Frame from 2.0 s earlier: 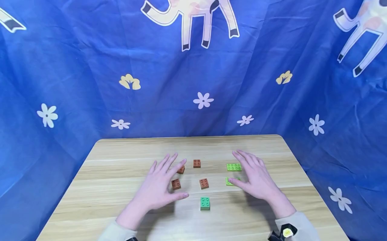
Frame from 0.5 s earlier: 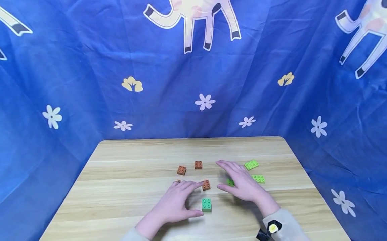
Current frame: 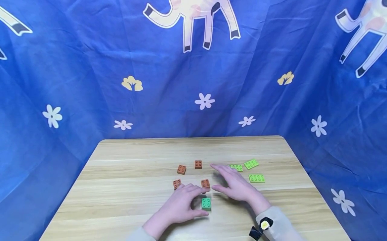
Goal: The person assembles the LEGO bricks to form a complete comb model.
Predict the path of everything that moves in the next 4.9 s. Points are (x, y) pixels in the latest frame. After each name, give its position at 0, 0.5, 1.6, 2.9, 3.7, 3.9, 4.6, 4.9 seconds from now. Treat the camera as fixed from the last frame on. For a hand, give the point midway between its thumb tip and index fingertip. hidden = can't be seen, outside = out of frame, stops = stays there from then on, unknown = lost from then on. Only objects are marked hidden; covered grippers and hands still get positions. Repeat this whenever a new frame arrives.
brown square brick: (206, 184) (206, 184) (205, 184) (206, 187) (205, 195) stops
right hand: (202, 176) (198, 178) (194, 185) (195, 190) (192, 199) stops

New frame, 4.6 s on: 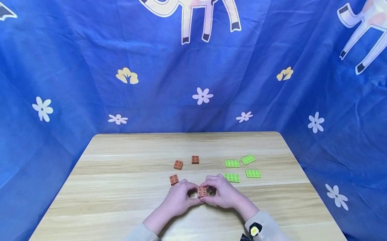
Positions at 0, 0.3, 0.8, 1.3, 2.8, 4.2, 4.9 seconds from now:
right hand: (189, 196) (189, 196) (188, 195) (188, 195) (190, 194) (201, 190) (212, 180)

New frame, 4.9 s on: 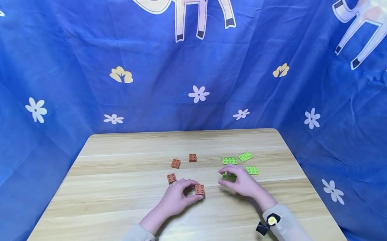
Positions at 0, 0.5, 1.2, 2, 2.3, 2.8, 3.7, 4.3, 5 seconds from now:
lime green rectangular plate: (229, 176) (229, 175) (229, 175) (225, 172) (222, 172) (217, 175) (205, 186) (204, 189) (204, 189)
right hand: (209, 178) (215, 175) (217, 176) (213, 172) (210, 173) (204, 176) (192, 189) (191, 192) (191, 192)

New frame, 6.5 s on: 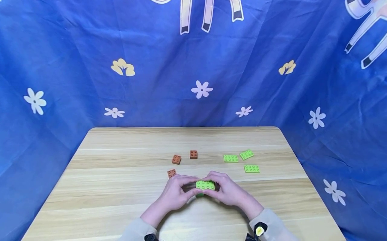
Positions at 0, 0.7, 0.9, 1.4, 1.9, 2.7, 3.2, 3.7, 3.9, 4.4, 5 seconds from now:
brown square brick: (172, 173) (172, 173) (172, 173) (172, 173) (172, 173) (172, 173) (172, 174) (175, 174) (181, 175) (190, 181) (201, 184)
left hand: (191, 187) (191, 187) (191, 187) (191, 187) (181, 180) (165, 174) (165, 175) (168, 174) (174, 176) (185, 181) (195, 186)

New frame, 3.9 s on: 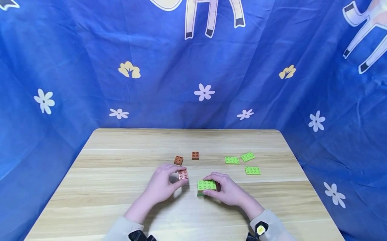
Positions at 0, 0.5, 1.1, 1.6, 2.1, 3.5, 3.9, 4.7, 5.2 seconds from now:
brown square brick: (183, 175) (193, 180) (203, 184) stops
left hand: (177, 176) (187, 181) (196, 185) stops
right hand: (192, 189) (192, 188) (193, 188) (193, 188) (193, 189) (192, 189) (193, 188) (197, 187) (221, 174)

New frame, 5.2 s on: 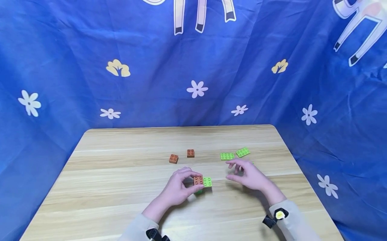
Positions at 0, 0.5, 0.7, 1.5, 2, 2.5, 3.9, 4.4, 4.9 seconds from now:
lime green rectangular plate: (248, 166) (248, 166) (248, 166) (249, 166) (246, 163) (244, 162) (225, 168) (217, 171) (208, 176)
right hand: (217, 171) (232, 165) (233, 166) (236, 167) (235, 164) (230, 162) (211, 169) (203, 174) (194, 179)

